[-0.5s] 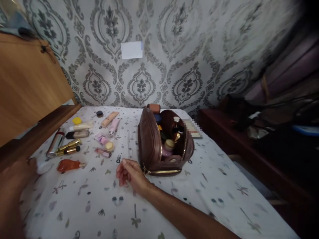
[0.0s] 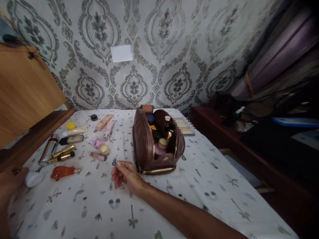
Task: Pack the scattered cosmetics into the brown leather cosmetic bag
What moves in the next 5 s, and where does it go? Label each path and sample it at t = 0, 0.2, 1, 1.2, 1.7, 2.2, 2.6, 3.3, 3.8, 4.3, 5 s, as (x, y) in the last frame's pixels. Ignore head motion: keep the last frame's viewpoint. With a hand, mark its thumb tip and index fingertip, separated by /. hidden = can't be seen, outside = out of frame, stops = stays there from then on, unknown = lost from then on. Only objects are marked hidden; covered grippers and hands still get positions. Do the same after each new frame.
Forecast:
white bottle with metallic cap: (56, 166) (64, 163) (106, 148) (110, 149) (109, 152) (109, 151) (109, 152) (112, 151) stops
right hand: (117, 160)/(113, 174) (117, 161)/(113, 174) (117, 158)/(109, 162) (119, 157)/(112, 161) (115, 160)/(114, 163) (114, 161)/(111, 162) (113, 162)/(113, 159) (116, 157)/(113, 161) (117, 156)/(115, 157) (118, 154)/(112, 161) (118, 155)/(113, 158)

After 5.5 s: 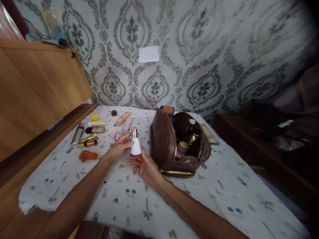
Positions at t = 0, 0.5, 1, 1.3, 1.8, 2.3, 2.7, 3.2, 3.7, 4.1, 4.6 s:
white bottle with metallic cap: (136, 144) (136, 148) (146, 151) (187, 134) (205, 134) (194, 147) (197, 149) (194, 151) (191, 154) (191, 155) (192, 152)
left hand: (135, 142)/(138, 135) (136, 148)/(138, 141) (145, 150)/(146, 143) (161, 146)/(167, 143) (179, 165)/(190, 164) (179, 171)/(190, 169) (178, 171)/(189, 168) (177, 170)/(189, 168) (177, 169)/(189, 167) (177, 170)/(188, 167) (174, 171)/(187, 166)
right hand: (141, 149)/(134, 152) (143, 142)/(144, 135) (146, 137)/(152, 138) (204, 116)/(198, 118) (216, 123)/(214, 122) (195, 139)/(197, 140) (196, 146)/(200, 148) (196, 147)/(201, 149) (193, 151)/(195, 150) (195, 154)/(193, 153) (200, 154)/(201, 151)

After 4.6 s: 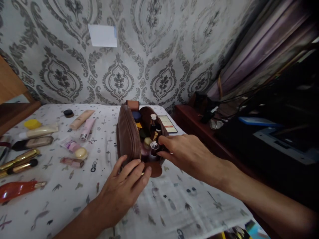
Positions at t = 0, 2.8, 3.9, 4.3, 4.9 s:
left hand: (136, 179)/(150, 169) (63, 165)/(68, 162) (6, 172)/(21, 160) (11, 170)/(28, 159) (34, 184)/(37, 175)
right hand: (161, 150)/(162, 147) outside (80, 194)/(73, 198) stops

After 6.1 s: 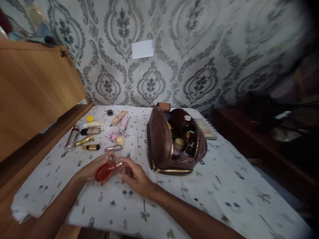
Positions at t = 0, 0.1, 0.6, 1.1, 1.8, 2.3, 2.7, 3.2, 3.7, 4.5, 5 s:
orange-red bottle with silver cap: (106, 171) (114, 173) (127, 163) (114, 164) (133, 169) (164, 158) (209, 140) (186, 146) (182, 151) hidden hidden
left hand: (110, 155)/(113, 162) (112, 157)/(116, 165) (118, 172)/(123, 165) (115, 169)/(123, 159) (122, 170)/(133, 160) (148, 155)/(154, 150) (174, 161)/(180, 152) (170, 171)/(185, 163) (168, 172)/(183, 164) stops
right hand: (119, 175)/(116, 161) (119, 176)/(114, 166) (124, 167)/(122, 167) (126, 166)/(123, 163) (144, 160)/(145, 164) (178, 152)/(175, 156) (243, 136)/(238, 141) (189, 141)/(191, 148) (182, 154)/(187, 158) (186, 157)/(186, 159) (187, 159)/(191, 163)

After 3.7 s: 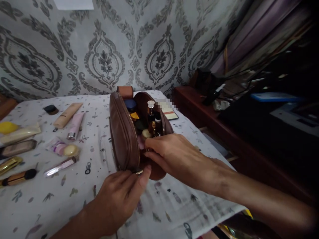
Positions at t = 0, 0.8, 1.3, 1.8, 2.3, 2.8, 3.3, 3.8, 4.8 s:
pink lip gloss tube: (60, 167) (60, 167) (60, 167) (60, 167) (60, 167) (60, 167) (61, 165) (67, 168) (69, 162)
left hand: (134, 184)/(150, 168) (134, 184)/(149, 167) (135, 182)/(149, 167) (133, 181)/(149, 166) (134, 182)/(149, 165) (58, 160)/(66, 155) (58, 171)/(63, 166) (65, 172)/(70, 167) (65, 172)/(66, 159)
right hand: (148, 152)/(154, 158) (153, 154)/(154, 158) (154, 159)/(158, 164) (150, 149)/(159, 161) (153, 145)/(156, 155) (103, 220)/(102, 227) (70, 169)/(71, 165) (66, 172)/(73, 165) (74, 161)/(81, 155)

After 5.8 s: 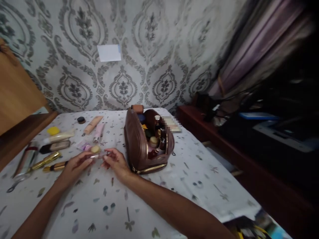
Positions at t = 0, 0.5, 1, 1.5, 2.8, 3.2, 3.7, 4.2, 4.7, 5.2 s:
pink lip gloss tube: (98, 155) (99, 155) (100, 156) (100, 155) (97, 156) (99, 162) (101, 160) (154, 129) (161, 127) (156, 135)
left hand: (94, 159)/(95, 156) (96, 161)/(96, 154) (95, 159)/(96, 155) (96, 161)/(97, 156) (92, 159)/(93, 153) (96, 164)/(97, 158) (89, 159)/(94, 154) (94, 160)/(98, 158) (95, 160)/(99, 161) (93, 164)/(98, 163)
right hand: (102, 157)/(105, 151) (105, 154)/(106, 153) (104, 154)/(105, 152) (103, 156)/(105, 151) (100, 161)/(102, 156) (96, 167)/(96, 163) (100, 167)/(98, 159) (147, 142)/(149, 118) (159, 134)/(157, 127) (158, 139)/(157, 140)

